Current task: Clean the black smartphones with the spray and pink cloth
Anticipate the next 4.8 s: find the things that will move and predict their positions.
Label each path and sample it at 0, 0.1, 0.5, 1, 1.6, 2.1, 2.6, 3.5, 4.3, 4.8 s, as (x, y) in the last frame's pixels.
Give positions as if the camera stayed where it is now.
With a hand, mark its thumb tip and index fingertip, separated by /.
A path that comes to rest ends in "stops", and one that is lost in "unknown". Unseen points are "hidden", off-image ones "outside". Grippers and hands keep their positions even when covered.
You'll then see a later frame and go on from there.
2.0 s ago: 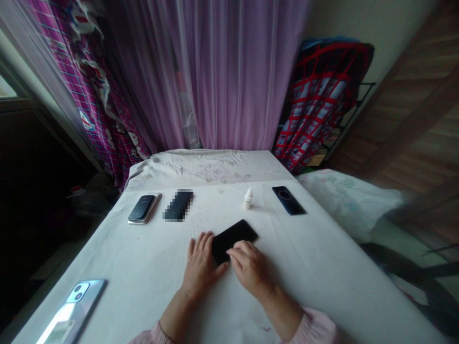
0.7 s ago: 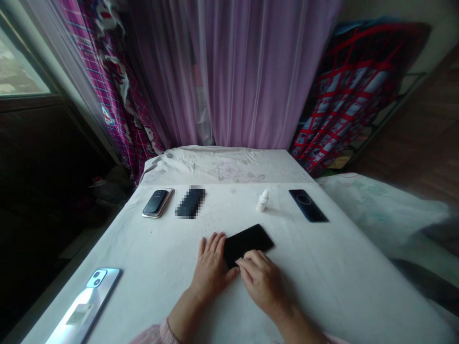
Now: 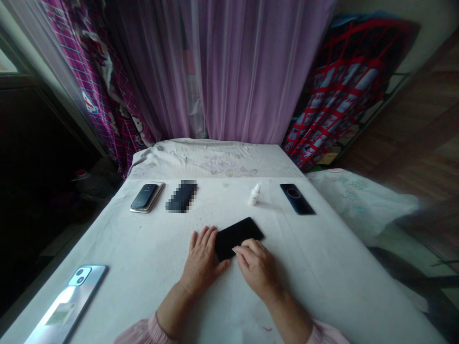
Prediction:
black smartphone: (237, 237) (237, 237) (237, 237) (236, 236) (235, 235) (234, 237) (234, 237) (229, 237) (228, 241) (226, 243)
pink cloth: (235, 249) (243, 245) (232, 251) (237, 244) (234, 241) (244, 233) (244, 230) hidden hidden hidden
right hand: (241, 250)/(234, 249) (248, 245)/(241, 244) (238, 251)/(230, 252) (242, 245)/(236, 245) (239, 243)/(233, 243) (249, 234)/(243, 234) (248, 232)/(243, 231) (234, 235)/(229, 235) (236, 230)/(230, 230) (228, 232)/(223, 234)

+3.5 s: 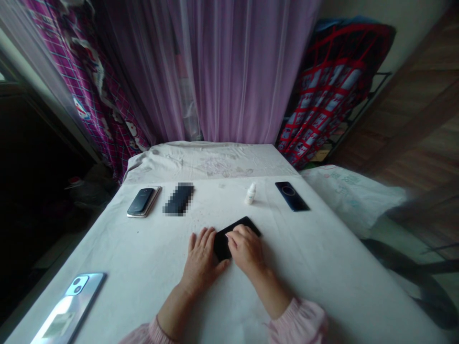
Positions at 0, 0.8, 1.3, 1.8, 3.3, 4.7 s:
black smartphone: (227, 238) (227, 242) (225, 244) (244, 229) (235, 245) (240, 244)
left hand: (225, 260)/(218, 233) (225, 260)/(218, 233) (225, 260)/(218, 234) (225, 260)/(219, 234) (236, 262)/(226, 233) (244, 260)/(236, 232)
right hand: (232, 236)/(227, 236) (234, 230)/(229, 231) (226, 232)/(222, 235) (224, 232)/(220, 236) (246, 232)/(240, 234) (254, 230)/(247, 230)

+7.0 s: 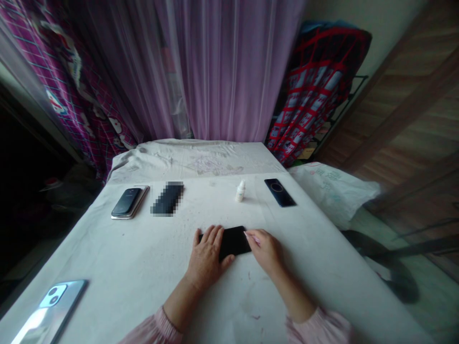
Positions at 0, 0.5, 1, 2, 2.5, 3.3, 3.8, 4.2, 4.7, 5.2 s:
pink cloth: (252, 237) (257, 243) (245, 247) (254, 234) hidden hidden hidden hidden (244, 221) (249, 229)
left hand: (233, 254)/(226, 229) (224, 256)/(217, 230) (221, 254)/(218, 228) (221, 257)/(213, 230) (217, 257)/(209, 235) (216, 257)/(210, 234) stops
right hand: (249, 234)/(245, 234) (254, 239)/(249, 240) (245, 246)/(238, 245) (252, 232)/(248, 232) (240, 218)/(236, 219) (241, 220)/(236, 224) (224, 227)/(221, 230) (243, 219)/(239, 221) (243, 220)/(240, 223) (244, 221)/(241, 225)

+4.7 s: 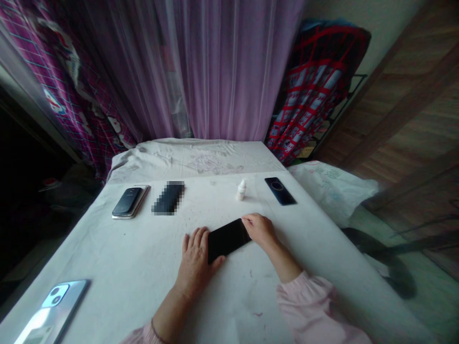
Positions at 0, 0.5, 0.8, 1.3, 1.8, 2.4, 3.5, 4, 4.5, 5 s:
black smartphone: (228, 239) (230, 239) (229, 239) (227, 238) (228, 240) (225, 234) (226, 230) (232, 229) stops
pink cloth: (245, 220) (250, 228) (254, 231) (266, 247) (247, 214) hidden hidden hidden hidden hidden
left hand: (219, 254)/(210, 232) (220, 255)/(213, 231) (221, 253)/(212, 231) (224, 262)/(207, 232) (213, 258)/(207, 235) (218, 248)/(214, 224) (217, 243)/(213, 219) (217, 243)/(213, 221) (222, 248)/(216, 223) (221, 249)/(218, 224)
right hand: (244, 219)/(241, 222) (245, 219)/(242, 224) (252, 231)/(249, 235) (257, 230)/(253, 232) (245, 213)/(240, 214) (223, 219)/(218, 223) (225, 216)/(221, 218) (253, 215)/(248, 214) (253, 219)/(247, 214) (254, 218)/(247, 215)

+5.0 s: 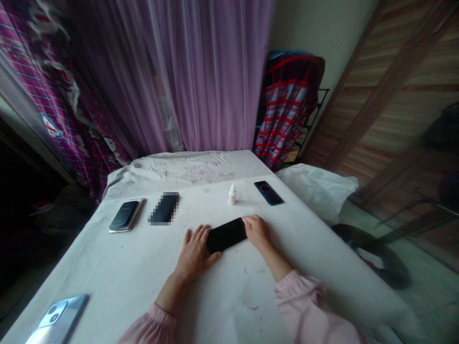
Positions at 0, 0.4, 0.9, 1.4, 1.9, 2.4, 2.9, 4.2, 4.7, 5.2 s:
black smartphone: (226, 235) (226, 234) (225, 226) (216, 224) (217, 224) (219, 223) (224, 217) (215, 226) (217, 235) (222, 227)
pink cloth: hidden (252, 231) (244, 216) (219, 216) (232, 208) (234, 206) (207, 231) (246, 209) (238, 216) (249, 216)
left hand: (218, 253)/(213, 229) (219, 253)/(211, 229) (214, 237)/(212, 234) (204, 237)/(206, 232) (205, 237)/(207, 232) (204, 238)/(207, 232) (204, 238)/(208, 236) (203, 235)/(206, 236) (202, 236)/(205, 237) (202, 245)/(211, 236)
right hand: (247, 221)/(240, 219) (255, 232)/(248, 227) (247, 219)/(240, 213) (223, 221)/(215, 215) (234, 211)/(227, 206) (238, 208)/(230, 205) (207, 233)/(198, 231) (246, 209)/(241, 206) (238, 214)/(232, 211) (249, 213)/(244, 211)

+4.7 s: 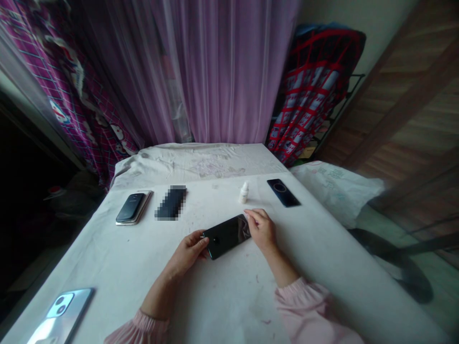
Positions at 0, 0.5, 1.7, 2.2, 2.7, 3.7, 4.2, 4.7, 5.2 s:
black smartphone: (227, 236) (232, 228) (234, 234) (233, 233) (233, 234) (228, 239) stops
pink cloth: (250, 217) (261, 218) (239, 241) (236, 240) (253, 229) (254, 252) (249, 229) (249, 229) (260, 244)
left hand: (211, 238)/(213, 236) (210, 245)/(219, 237) (224, 249)/(218, 226) (224, 249)/(218, 226) (224, 250)/(218, 226) (229, 253)/(218, 225) (228, 250)/(218, 226) (228, 250)/(218, 226) (221, 245)/(211, 224)
right hand: (249, 215)/(243, 211) (262, 215)/(256, 211) (244, 245)/(233, 241) (242, 243)/(232, 239) (258, 231)/(250, 227) (248, 247)/(242, 248) (243, 227)/(238, 228) (243, 227)/(239, 228) (253, 241)/(247, 244)

